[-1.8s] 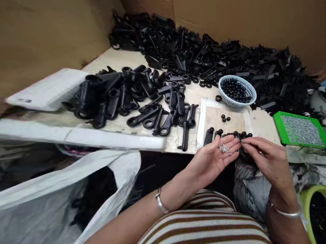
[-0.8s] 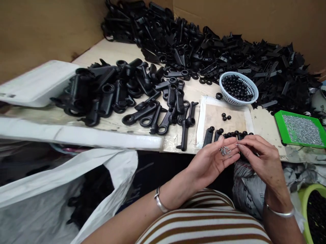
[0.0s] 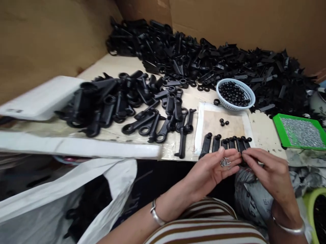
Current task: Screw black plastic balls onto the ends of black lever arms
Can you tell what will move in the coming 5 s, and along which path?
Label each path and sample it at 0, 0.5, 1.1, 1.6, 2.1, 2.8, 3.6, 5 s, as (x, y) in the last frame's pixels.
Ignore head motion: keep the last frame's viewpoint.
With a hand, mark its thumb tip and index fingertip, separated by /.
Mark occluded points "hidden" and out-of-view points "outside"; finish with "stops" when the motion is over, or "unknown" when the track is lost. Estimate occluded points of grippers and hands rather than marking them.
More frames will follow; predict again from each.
handful of small silver screws: (225, 163) (220, 155) (222, 154) (221, 153) (219, 154) (220, 154) (221, 156) (219, 157)
left hand: (225, 147)/(236, 152) (217, 141)/(230, 144) (215, 138)/(231, 141) (213, 138)/(230, 141) (214, 138)/(229, 141) (213, 138)/(230, 141) (215, 138)/(232, 144) (215, 142)/(230, 146)
right hand: (246, 156)/(242, 153) (254, 139)/(252, 139) (244, 157)/(240, 154) (232, 162)/(227, 161) (250, 137)/(246, 138) (248, 138)/(246, 135) (232, 157)/(225, 153) (243, 135)/(244, 140)

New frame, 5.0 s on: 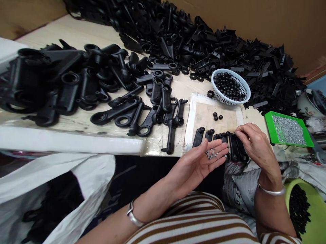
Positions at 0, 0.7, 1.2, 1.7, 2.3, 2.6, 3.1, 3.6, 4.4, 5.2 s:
handful of small silver screws: (211, 154) (212, 153) (212, 158) (214, 159) (210, 156) (210, 155) (210, 153) (209, 156) (208, 154) (204, 153)
left hand: (208, 138)/(222, 143) (207, 136)/(223, 141) (214, 140)/(232, 146) (211, 140)/(226, 148) (207, 138)/(221, 143) (208, 137)/(222, 143) (203, 134)/(220, 141) (205, 136)/(222, 143) (203, 135)/(220, 140) (199, 136)/(216, 139)
right hand: (237, 132)/(236, 136) (228, 147)/(222, 147) (220, 157)/(212, 153) (240, 141)/(233, 138) (225, 135)/(222, 134) (224, 134)/(222, 133) (225, 156)/(218, 152) (219, 155)/(211, 154) (224, 143)/(219, 142) (219, 132)/(214, 133)

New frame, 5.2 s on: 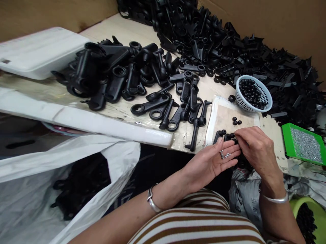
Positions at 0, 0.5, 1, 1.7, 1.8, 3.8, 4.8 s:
handful of small silver screws: (225, 155) (225, 152) (220, 154) (200, 145) (200, 144) hidden hidden
left hand: (222, 138)/(236, 144) (219, 134)/(236, 140) (216, 136)/(232, 141) (193, 127)/(213, 131) (193, 127)/(213, 131) (247, 169)/(264, 164) (247, 169)/(255, 160)
right hand: (240, 137)/(234, 137) (236, 154)/(232, 151) (236, 147)/(234, 151) (229, 135)/(226, 135) (235, 136)/(231, 135) unknown

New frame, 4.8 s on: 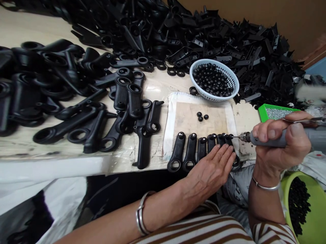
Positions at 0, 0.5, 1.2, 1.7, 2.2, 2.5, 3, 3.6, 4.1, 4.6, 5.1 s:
grey electric screwdriver: (285, 138) (282, 134) (278, 131) (281, 129) (274, 127) (269, 126) (267, 126) (264, 122) (261, 123) (255, 124) (252, 124)
right hand: (293, 122)/(286, 129) (283, 120)/(281, 117) (256, 119)/(260, 124) (267, 123)/(270, 126) (268, 113)/(263, 131) (262, 113)/(268, 113) (256, 115)/(260, 127) (243, 117)/(251, 117) (257, 116)/(268, 102) (246, 116)/(257, 107) (237, 116)/(249, 113)

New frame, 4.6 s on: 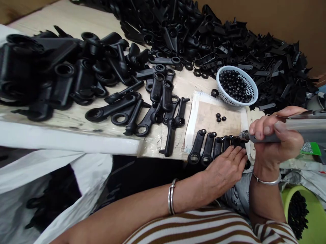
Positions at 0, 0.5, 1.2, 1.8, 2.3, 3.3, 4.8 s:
grey electric screwdriver: (283, 131) (281, 131) (280, 127) (302, 140) (316, 162) outside (311, 177)
bunch of three black lever arms: (234, 142) (234, 142) (234, 142) (234, 142) (236, 156) (238, 145) (257, 127)
left hand: (241, 166)/(246, 155) (241, 166)/(247, 155) (240, 167)/(246, 156) (238, 166)/(246, 157) (249, 144)/(247, 135) (244, 137)/(236, 135) (260, 105)/(244, 99)
right hand: (277, 123)/(286, 118) (268, 122)/(278, 122) (257, 122)/(260, 124) (290, 127)/(300, 123) (320, 152)/outside (314, 158)/(322, 153) (293, 157)/(306, 137)

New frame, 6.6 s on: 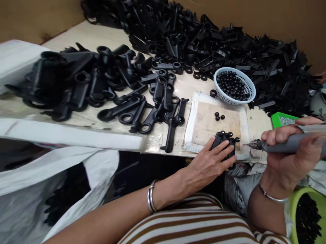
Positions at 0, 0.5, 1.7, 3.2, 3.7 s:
grey electric screwdriver: (291, 143) (295, 138) (285, 131) (275, 123) (273, 126)
right hand: outside/(302, 123) (316, 122)/(305, 121) (274, 118)/(272, 130) (265, 110)/(264, 129) (265, 116)/(261, 132)

